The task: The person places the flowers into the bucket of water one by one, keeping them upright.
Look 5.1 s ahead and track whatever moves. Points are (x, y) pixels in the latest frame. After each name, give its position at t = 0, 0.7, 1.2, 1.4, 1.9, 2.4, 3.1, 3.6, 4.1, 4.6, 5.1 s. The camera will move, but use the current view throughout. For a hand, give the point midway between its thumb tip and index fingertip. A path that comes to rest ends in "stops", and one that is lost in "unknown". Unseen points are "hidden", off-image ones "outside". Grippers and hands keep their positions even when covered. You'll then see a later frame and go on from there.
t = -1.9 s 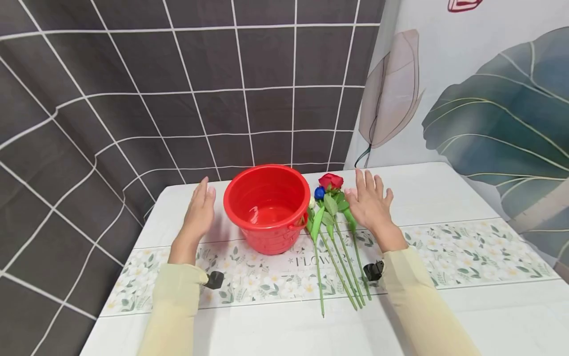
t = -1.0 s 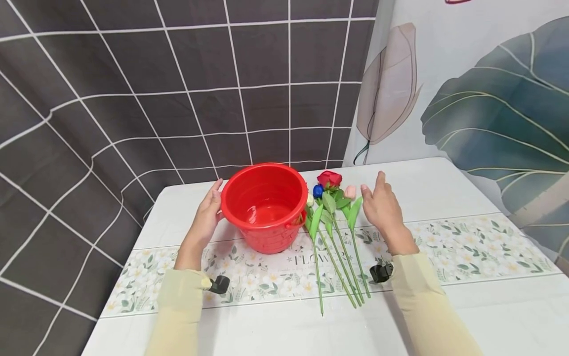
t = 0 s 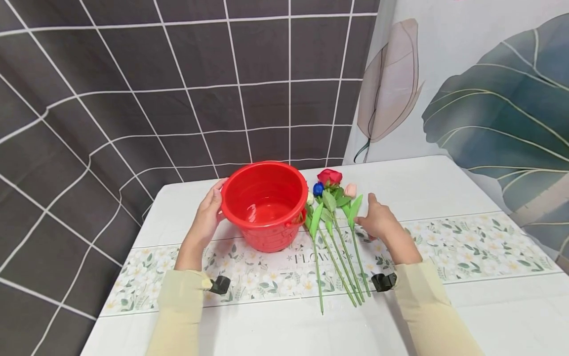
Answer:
pale pink tulip: (352, 228) (352, 228) (352, 226) (354, 224) (357, 223) (359, 211) (355, 189) (352, 173) (347, 156) (343, 137) (324, 127)
right hand: (369, 206) (361, 233) (364, 234) (364, 240) (363, 236) (362, 222) (357, 200) (351, 184) (343, 169) (338, 153) (318, 144)

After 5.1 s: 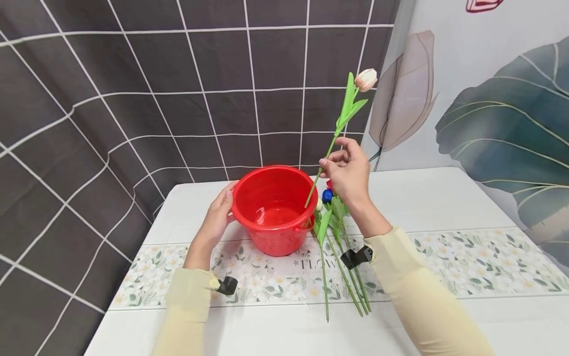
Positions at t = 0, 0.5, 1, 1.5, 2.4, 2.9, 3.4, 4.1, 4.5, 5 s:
pale pink tulip: (337, 133) (320, 143) (300, 155) (281, 190) stops
right hand: (330, 150) (317, 159) (302, 171) (298, 185) (325, 181) (344, 196) (357, 221) (361, 242) (363, 252) (361, 254)

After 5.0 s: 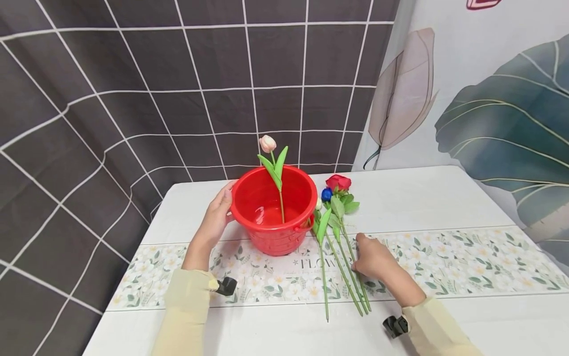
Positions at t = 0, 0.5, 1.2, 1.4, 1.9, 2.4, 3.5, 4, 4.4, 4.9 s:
red rose: (343, 222) (344, 222) (345, 222) (344, 221) (343, 219) (342, 217) (354, 193) (356, 179) (351, 170) (345, 161)
right hand: (360, 253) (365, 253) (365, 260) (365, 258) (362, 256) (357, 252) (358, 226) (355, 213) (349, 205) (342, 200)

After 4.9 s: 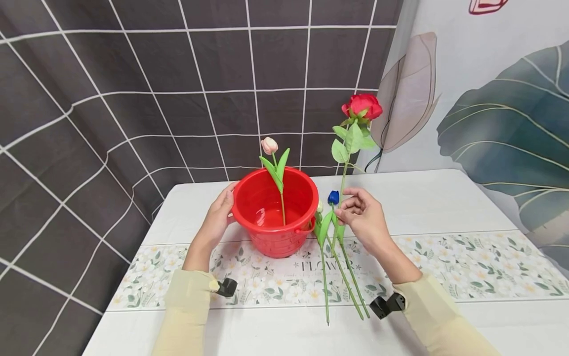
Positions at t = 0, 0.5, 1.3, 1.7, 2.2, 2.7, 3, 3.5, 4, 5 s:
red rose: (346, 164) (339, 159) (333, 141) (329, 135) (324, 128) (316, 132) (310, 134) (304, 138) (298, 141) (290, 178)
right hand: (343, 202) (335, 196) (327, 181) (322, 173) (315, 165) (308, 169) (305, 172) (302, 175) (297, 178) (316, 182)

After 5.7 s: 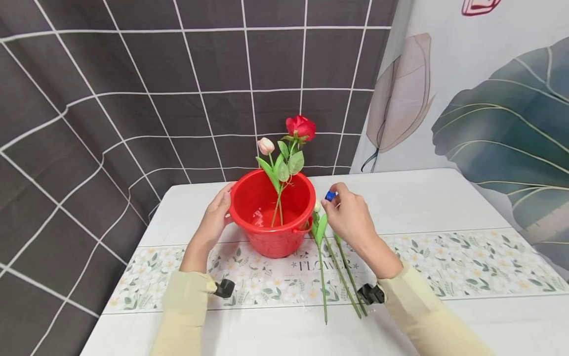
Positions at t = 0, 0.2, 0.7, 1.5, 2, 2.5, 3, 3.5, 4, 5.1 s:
right hand: (331, 197) (337, 206) (345, 221) (346, 247) (346, 252) (343, 255) (345, 258) (346, 257) (346, 258) (348, 261)

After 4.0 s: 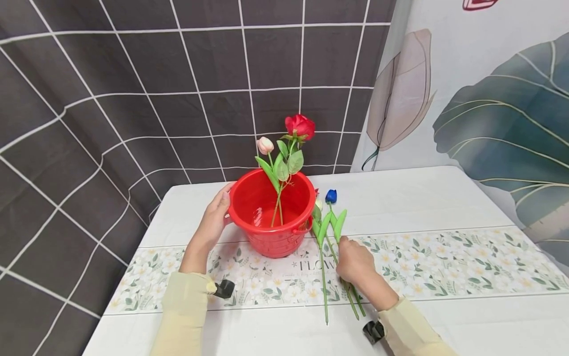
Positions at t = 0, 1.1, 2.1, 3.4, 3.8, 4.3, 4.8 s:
blue tulip: (338, 240) (337, 238) (333, 238) (342, 204) (343, 201) (345, 191) (343, 180)
right hand: (347, 258) (348, 261) (344, 254) (346, 225) (345, 221) (344, 211) (341, 201)

